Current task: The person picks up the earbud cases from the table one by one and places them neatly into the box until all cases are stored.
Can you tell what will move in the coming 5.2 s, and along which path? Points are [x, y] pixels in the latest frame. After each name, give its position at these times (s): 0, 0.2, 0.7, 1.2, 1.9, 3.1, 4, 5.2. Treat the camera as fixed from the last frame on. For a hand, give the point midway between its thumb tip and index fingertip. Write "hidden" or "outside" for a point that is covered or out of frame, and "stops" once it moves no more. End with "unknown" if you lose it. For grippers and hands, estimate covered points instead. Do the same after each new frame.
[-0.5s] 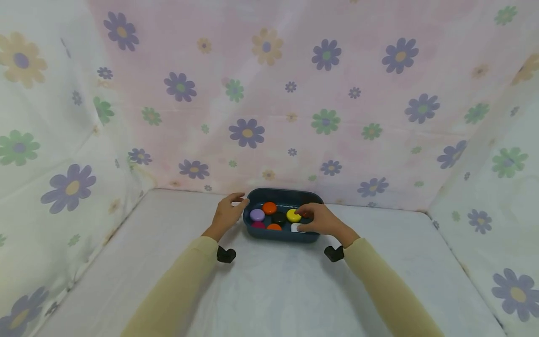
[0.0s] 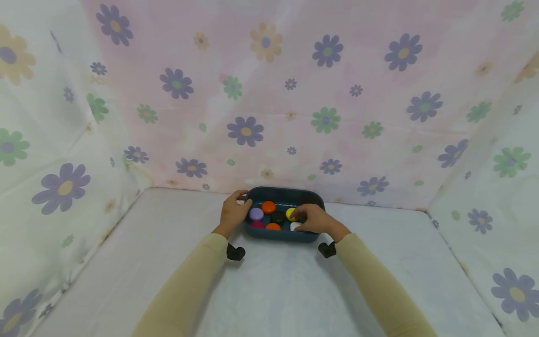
white rectangular earbud case: [296, 227] [296, 227] [296, 227] [296, 226] [296, 225] [296, 224] [295, 219] [275, 232]
right hand: [287, 224] [288, 226] [288, 227] [289, 225] [289, 224] [287, 225] [286, 219] [265, 233]

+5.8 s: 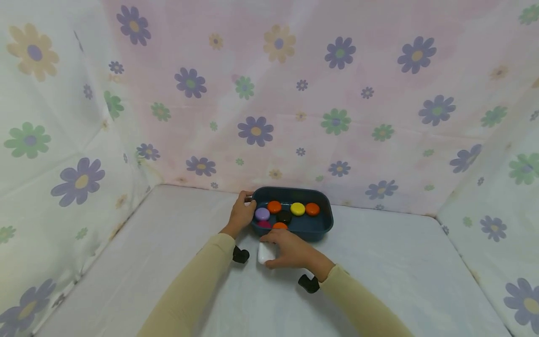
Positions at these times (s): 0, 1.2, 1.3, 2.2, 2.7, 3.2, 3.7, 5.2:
right hand: [256, 252] [252, 259] [253, 259] [272, 218] [275, 213] [276, 215] [277, 217] [277, 209]

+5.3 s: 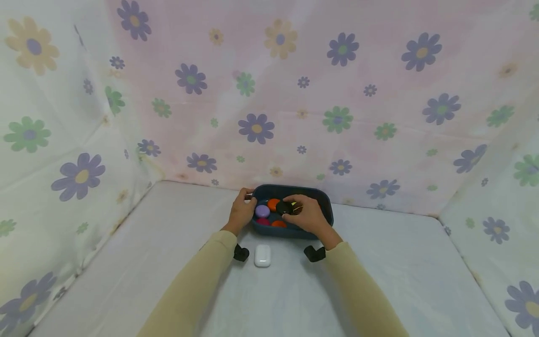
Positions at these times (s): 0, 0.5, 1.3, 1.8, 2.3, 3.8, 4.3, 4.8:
black round earbud case: [284, 208] [289, 225] [282, 250] [280, 255] stops
right hand: [278, 209] [283, 228] [276, 252] [274, 257] [273, 258] [272, 217] [270, 221] [272, 223]

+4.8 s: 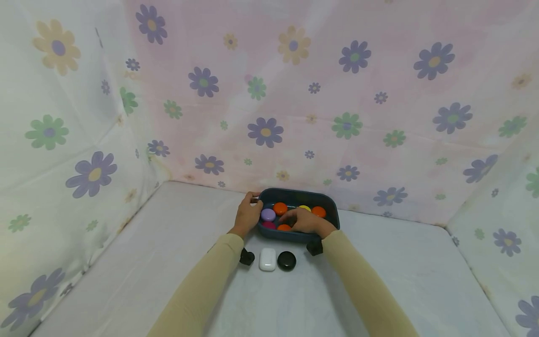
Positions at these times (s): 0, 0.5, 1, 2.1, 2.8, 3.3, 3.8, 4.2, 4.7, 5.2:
orange round earbud case: [285, 228] [285, 227] [284, 227] [290, 222] [296, 222] [301, 229] [305, 244] [307, 255] [306, 261] [305, 261]
right hand: [278, 227] [278, 228] [277, 227] [281, 222] [287, 222] [292, 228] [296, 245] [298, 256] [297, 263] [295, 260]

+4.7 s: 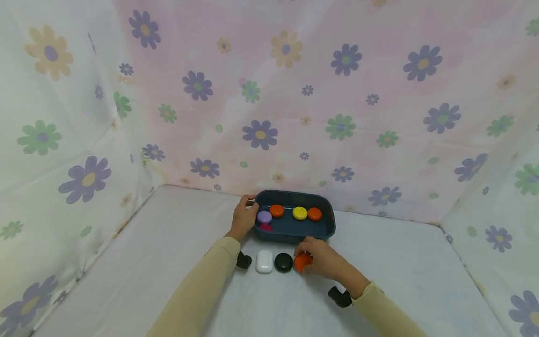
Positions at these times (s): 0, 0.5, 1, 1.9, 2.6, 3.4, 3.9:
right hand: [293, 264] [291, 262] [291, 261] [279, 228] [262, 220] [259, 227] [260, 228]

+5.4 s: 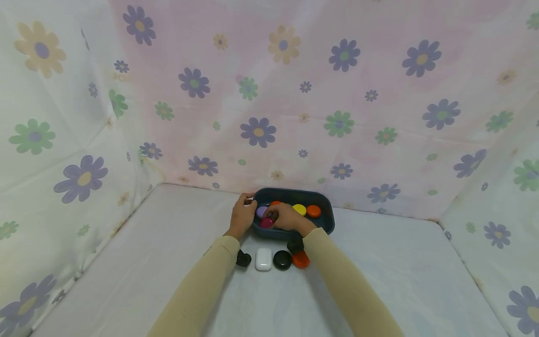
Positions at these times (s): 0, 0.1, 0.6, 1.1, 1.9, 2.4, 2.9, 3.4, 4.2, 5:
magenta round earbud case: [266, 223] [267, 222] [269, 219] [277, 217] [295, 229] [314, 246] [320, 259] stops
right hand: [261, 224] [261, 223] [263, 218] [269, 216] [288, 228] [306, 245] [312, 257] [313, 258] [312, 246] [303, 212]

